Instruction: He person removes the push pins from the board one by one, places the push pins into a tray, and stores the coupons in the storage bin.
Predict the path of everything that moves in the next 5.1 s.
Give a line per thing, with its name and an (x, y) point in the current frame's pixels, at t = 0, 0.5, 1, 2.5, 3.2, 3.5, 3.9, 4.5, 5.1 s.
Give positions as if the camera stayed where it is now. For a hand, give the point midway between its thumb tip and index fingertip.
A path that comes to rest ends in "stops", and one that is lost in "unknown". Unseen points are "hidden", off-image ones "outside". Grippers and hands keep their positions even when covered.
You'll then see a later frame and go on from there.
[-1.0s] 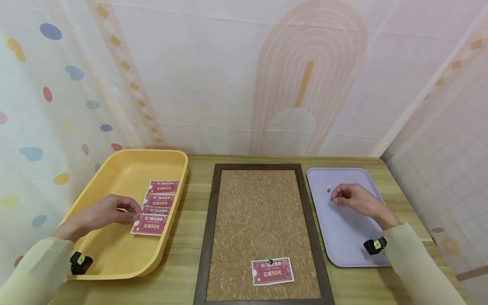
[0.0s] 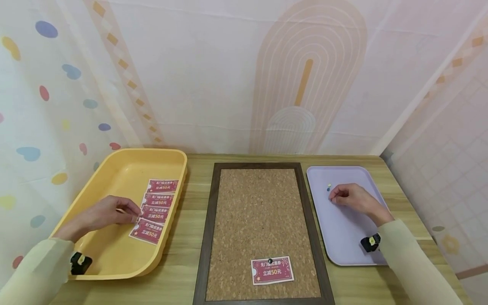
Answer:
left hand: (128, 216) (132, 196) (162, 200) (237, 249) (248, 262) (247, 266) (246, 268) (245, 268) (248, 265)
right hand: (319, 199) (319, 197) (315, 194) (285, 230) (270, 245) (263, 253) (260, 256) stops

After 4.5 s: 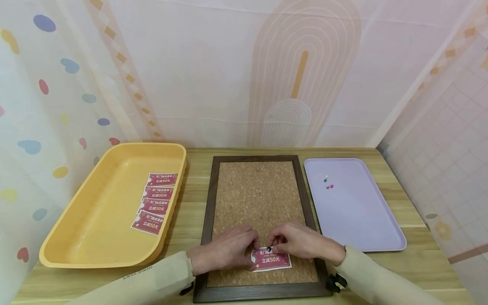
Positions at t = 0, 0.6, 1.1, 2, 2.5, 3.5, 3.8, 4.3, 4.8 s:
pink paper coupon: (271, 258) (272, 260) (271, 259) (271, 259) (271, 259) (271, 259) (271, 259) (267, 248) (262, 235)
black push pin: (269, 248) (269, 249) (269, 249) (269, 249) (269, 248) (269, 250) (270, 249) (273, 232) (284, 216)
left hand: (244, 258) (248, 254) (246, 252) (246, 251) (246, 251) (247, 251) (246, 250) (243, 238) (238, 226)
right hand: (259, 247) (259, 248) (260, 249) (260, 249) (259, 249) (260, 250) (261, 248) (263, 231) (273, 216)

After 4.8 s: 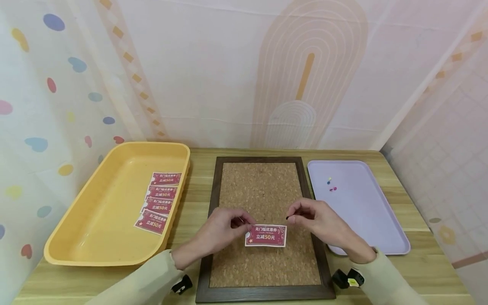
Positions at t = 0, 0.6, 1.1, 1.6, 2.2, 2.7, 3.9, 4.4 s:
pink paper coupon: (265, 236) (248, 226) (228, 218) (204, 216) (179, 216) (161, 216) (143, 230) (141, 236)
black push pin: (287, 218) (301, 209) (315, 202) (323, 200) (330, 200) (333, 199) (340, 200) (339, 202)
left hand: (241, 226) (223, 216) (204, 209) (180, 205) (154, 206) (137, 207) (124, 219) (123, 223)
right hand: (276, 217) (291, 209) (304, 202) (312, 200) (318, 200) (322, 199) (328, 199) (327, 201)

